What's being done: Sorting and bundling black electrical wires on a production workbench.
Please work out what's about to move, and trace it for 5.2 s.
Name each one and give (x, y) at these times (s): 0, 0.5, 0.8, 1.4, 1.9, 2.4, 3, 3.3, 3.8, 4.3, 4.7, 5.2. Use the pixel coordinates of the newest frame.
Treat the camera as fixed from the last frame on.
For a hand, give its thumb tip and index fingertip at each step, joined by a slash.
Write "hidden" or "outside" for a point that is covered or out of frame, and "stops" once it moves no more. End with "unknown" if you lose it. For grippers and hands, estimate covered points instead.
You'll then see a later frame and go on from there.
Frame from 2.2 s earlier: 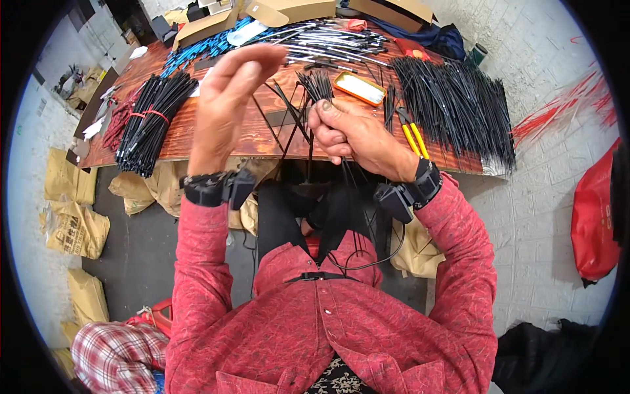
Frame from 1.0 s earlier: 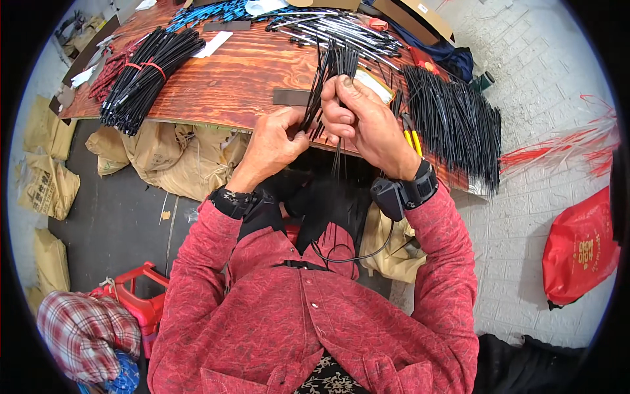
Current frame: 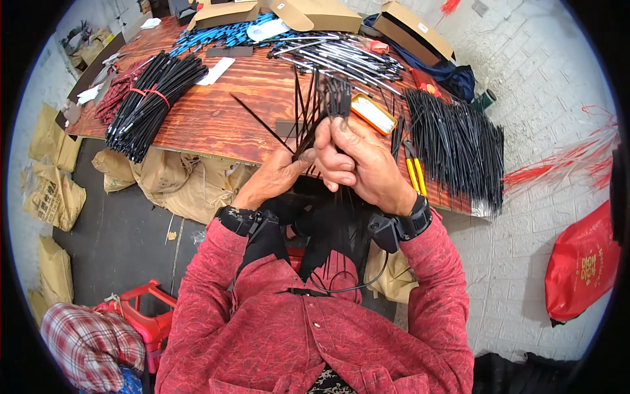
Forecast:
bundle of black ribs: (333, 113) (346, 110) (333, 108) (300, 134) (293, 133) (303, 148) (308, 159) (312, 163) (321, 153) (319, 152) (319, 151) (320, 157)
left hand: (316, 158)/(321, 143) (280, 135)/(285, 111) (310, 145)/(309, 121) (319, 106)/(326, 101) (327, 111)/(334, 105) (321, 141)/(333, 137) (321, 148)/(336, 139) (319, 152)/(333, 137) (313, 141)/(333, 113) (321, 135)/(325, 121) (319, 134)/(321, 126) (318, 139)/(322, 128)
right hand: (340, 118)/(323, 148) (350, 115)/(333, 137) (338, 115)/(320, 141) (313, 152)/(297, 179) (298, 191)/(296, 197) (338, 195)/(338, 184) (385, 167)/(382, 158) (322, 153)/(322, 138) (313, 141)/(316, 128) (309, 140)/(319, 130) (311, 142)/(323, 133) (310, 148)/(320, 137)

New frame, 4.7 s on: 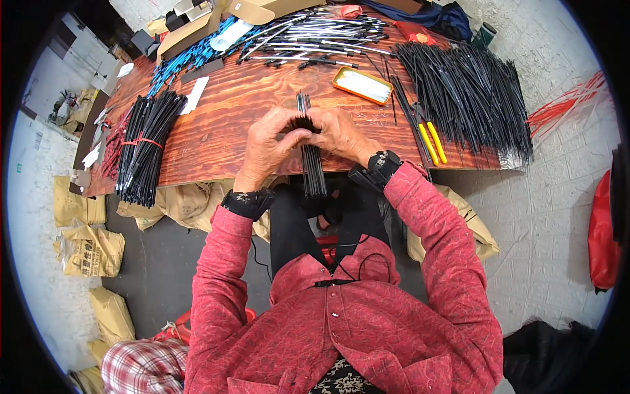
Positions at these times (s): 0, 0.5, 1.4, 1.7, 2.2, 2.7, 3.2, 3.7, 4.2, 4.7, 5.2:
left hand: (303, 131)/(302, 122) (303, 137)/(303, 124) (306, 129)/(310, 124) (308, 130)/(312, 123) (309, 128)/(313, 120) (310, 128)/(314, 121) (314, 127)/(318, 119) (315, 127)/(317, 120) (315, 128)/(317, 121) stops
right hand: (300, 140)/(311, 126) (301, 146)/(309, 130) (355, 92)/(353, 86) (364, 81)/(366, 82) (368, 79)/(366, 79) (364, 82)/(366, 82) (347, 89)/(342, 85) (339, 116)/(327, 112) (338, 117)/(328, 111) (335, 122)/(329, 115) (331, 119)/(328, 114)

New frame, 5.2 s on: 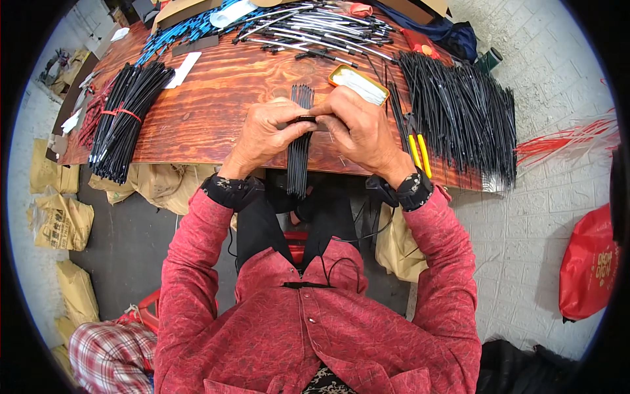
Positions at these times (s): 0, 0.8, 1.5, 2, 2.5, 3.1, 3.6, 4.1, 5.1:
thin silver wire: (309, 117) (305, 112) (313, 111) (320, 123) (311, 139) (304, 133) (302, 133) (305, 134) (301, 130)
left hand: (308, 128)/(310, 118) (306, 123)/(311, 115) (313, 143)/(315, 140) (309, 148)/(313, 142) (304, 159)/(309, 143) (301, 155)/(305, 142) (300, 154)/(302, 148) (301, 152)/(304, 146) (302, 154)/(305, 137)
right hand: (323, 118)/(321, 112) (314, 116)/(311, 108) (333, 117)/(329, 108) (331, 91)/(323, 88) (295, 102)/(296, 103) (299, 94)/(295, 96) (306, 98)/(308, 99) (304, 98)/(306, 99) (360, 86)/(364, 84)

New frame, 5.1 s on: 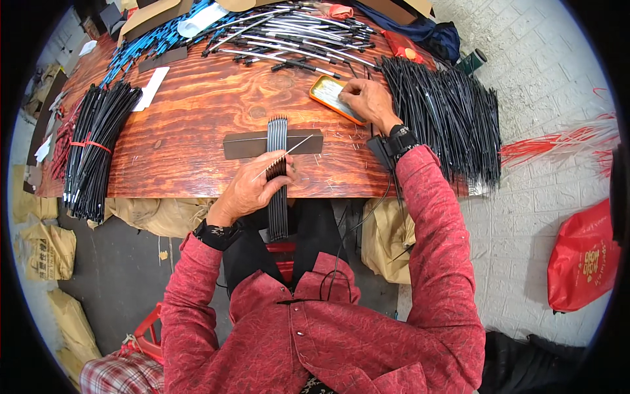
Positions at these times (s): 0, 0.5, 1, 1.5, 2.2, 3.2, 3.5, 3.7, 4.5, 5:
thin silver wire: hidden hidden (296, 118) (292, 117) (289, 116) (292, 118) (293, 117) (291, 118) (288, 117) (283, 117)
left hand: (287, 180)/(290, 162) (286, 180)/(289, 176) (286, 179)/(288, 175) (285, 178)/(286, 172) stops
right hand: (344, 97)/(347, 94) (342, 89)/(341, 86) (304, 117)/(300, 119) (301, 117)/(295, 119) (297, 116)/(291, 117) (300, 117)/(294, 116) (302, 119)/(294, 117) (301, 119)/(294, 118) (298, 117)/(294, 116) (297, 117)/(290, 113)

